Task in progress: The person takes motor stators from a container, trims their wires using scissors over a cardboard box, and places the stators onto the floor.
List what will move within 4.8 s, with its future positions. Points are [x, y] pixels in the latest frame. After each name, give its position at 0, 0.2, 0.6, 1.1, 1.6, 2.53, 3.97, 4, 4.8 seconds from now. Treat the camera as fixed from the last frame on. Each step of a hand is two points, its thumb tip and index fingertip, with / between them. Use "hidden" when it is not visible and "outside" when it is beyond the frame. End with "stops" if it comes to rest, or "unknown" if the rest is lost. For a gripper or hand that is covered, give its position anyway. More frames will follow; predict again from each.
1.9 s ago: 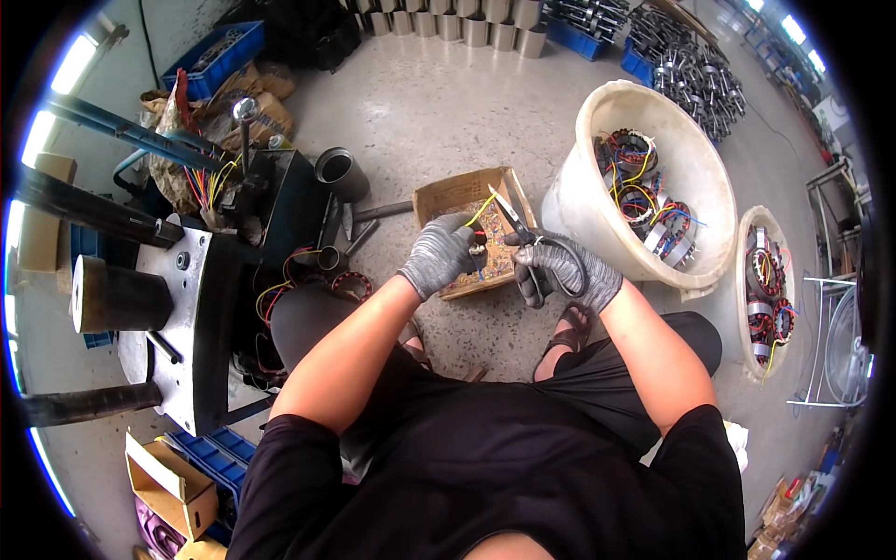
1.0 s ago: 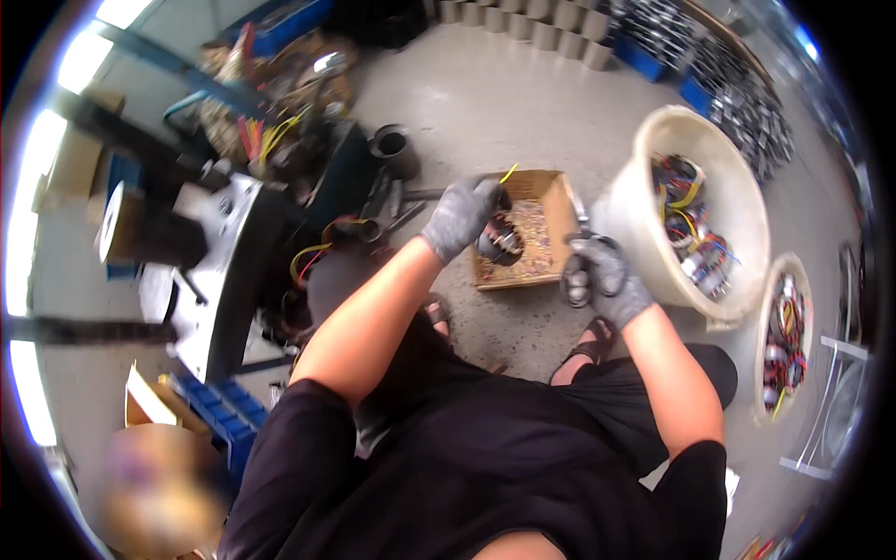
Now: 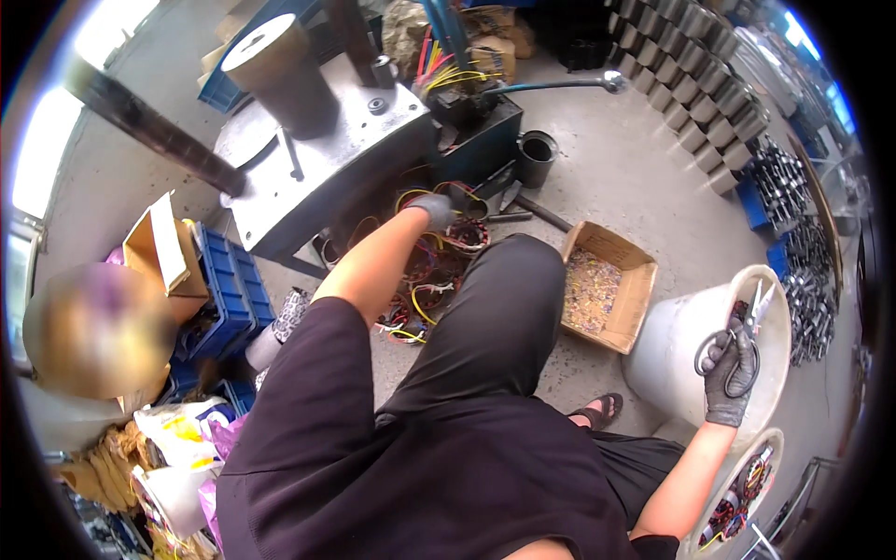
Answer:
large metal scissors: [742, 333] [771, 335] hidden hidden hidden [705, 370] [667, 319] [667, 319] [665, 326]
motor stator with colored wires: [723, 406] [723, 406] [723, 406] [720, 408] [717, 403] [713, 330] [596, 322] [599, 323] [620, 302]
left hand: [451, 219]/[444, 216] [466, 212]/[464, 206] [649, 166]/[646, 181] [656, 287]/[663, 275] [633, 271]/[659, 250] [672, 303]/[678, 278] [617, 314]/[609, 316] [614, 315]/[608, 318] [632, 274]/[626, 280]
right hand: [741, 332]/[733, 318] [771, 326]/[758, 315] [745, 363]/[751, 363] [732, 393]/[737, 401] [725, 396]/[729, 395] [722, 336]/[699, 312] [640, 318]/[663, 301] [638, 317]/[664, 299] [658, 316]/[663, 312]

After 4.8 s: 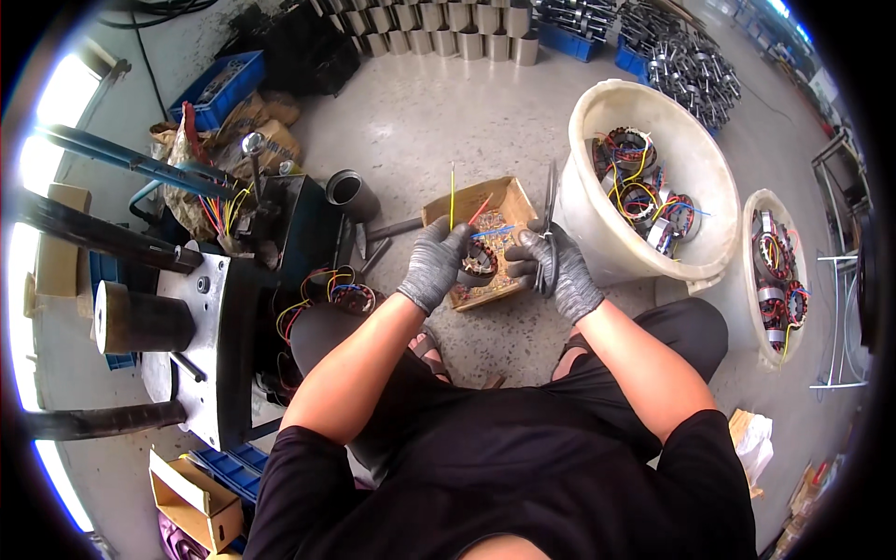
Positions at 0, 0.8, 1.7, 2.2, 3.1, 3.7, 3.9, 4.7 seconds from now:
large metal scissors: [546, 235] [516, 258] [523, 255] [526, 253] [531, 252] [549, 249] [546, 249] [603, 212]
motor stator with colored wires: [476, 262] [466, 260] [474, 272] [477, 273] [479, 276] [352, 265] [302, 302] [300, 379]
left hand: [470, 226]/[473, 234] [466, 227]/[466, 229] [480, 240]/[478, 237] [485, 244]/[482, 241] [484, 244]/[481, 242] [337, 232]/[337, 232] [292, 269]/[290, 269] [299, 353]/[279, 349]
right hand: [527, 235]/[535, 224] [508, 269]/[505, 270] [515, 272]/[512, 262] [517, 277]/[513, 269] [527, 267]/[523, 266] [537, 259]/[533, 244] [536, 259]/[533, 252] [596, 214]/[584, 206]

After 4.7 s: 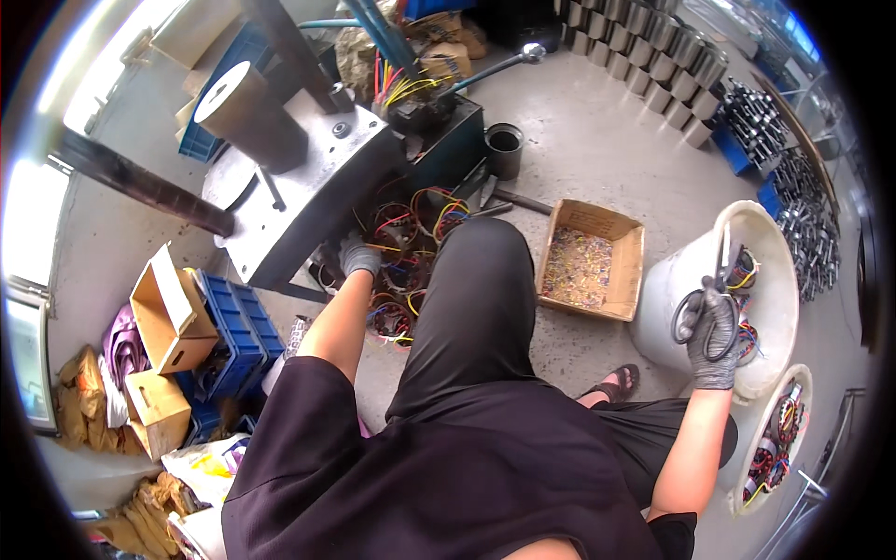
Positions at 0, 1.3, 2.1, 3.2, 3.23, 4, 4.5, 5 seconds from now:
large metal scissors: [717, 291] hidden [785, 307] [710, 272] [707, 272] [698, 281] [672, 289] [647, 294]
motor stator with colored wires: [729, 344] [729, 344] [759, 300] [670, 274] [668, 275] [663, 283] [624, 271] [591, 258]
left hand: [375, 246]/[357, 231] [474, 127]/[481, 132] [657, 280]/[658, 265] [658, 270]/[653, 232] [653, 269]/[650, 232] [654, 229]/[652, 240] [649, 244]/[654, 254] [609, 228]/[610, 232]
right hand: [714, 289]/[705, 279] [743, 320]/[750, 317] [775, 288]/[775, 292] [687, 273]/[698, 264] [684, 274]/[696, 265] [679, 275]/[682, 272] [670, 277]/[656, 285] [637, 291]/[632, 283]

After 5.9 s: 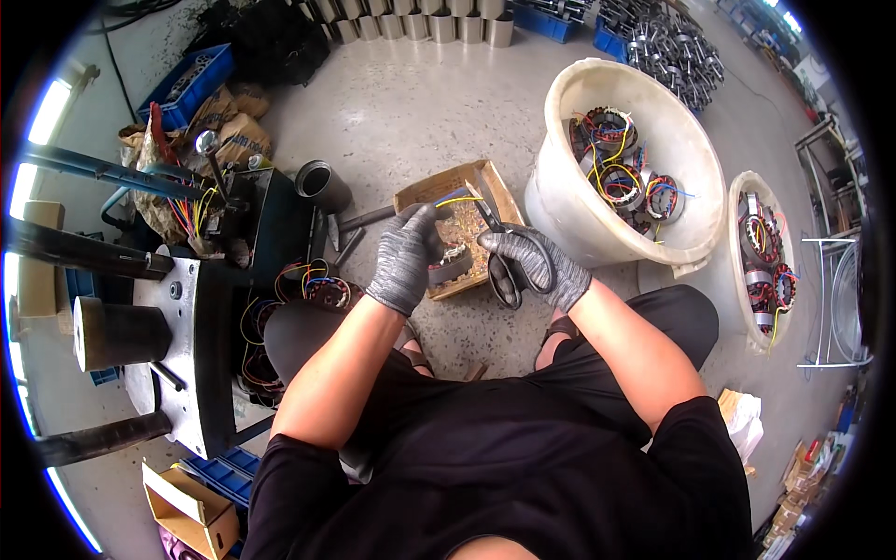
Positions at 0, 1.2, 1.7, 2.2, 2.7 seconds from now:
large metal scissors: [498, 235] [486, 248] [489, 245] [497, 243] [501, 246]
left hand: [430, 208]/[448, 215] [443, 220]/[449, 209] [448, 211]/[460, 212] [457, 218]/[462, 223] [473, 230]/[476, 234]
right hand: [488, 240]/[491, 255] [474, 272]/[467, 253] [470, 258]/[470, 255] [486, 260]/[480, 251] [491, 257]/[488, 259]

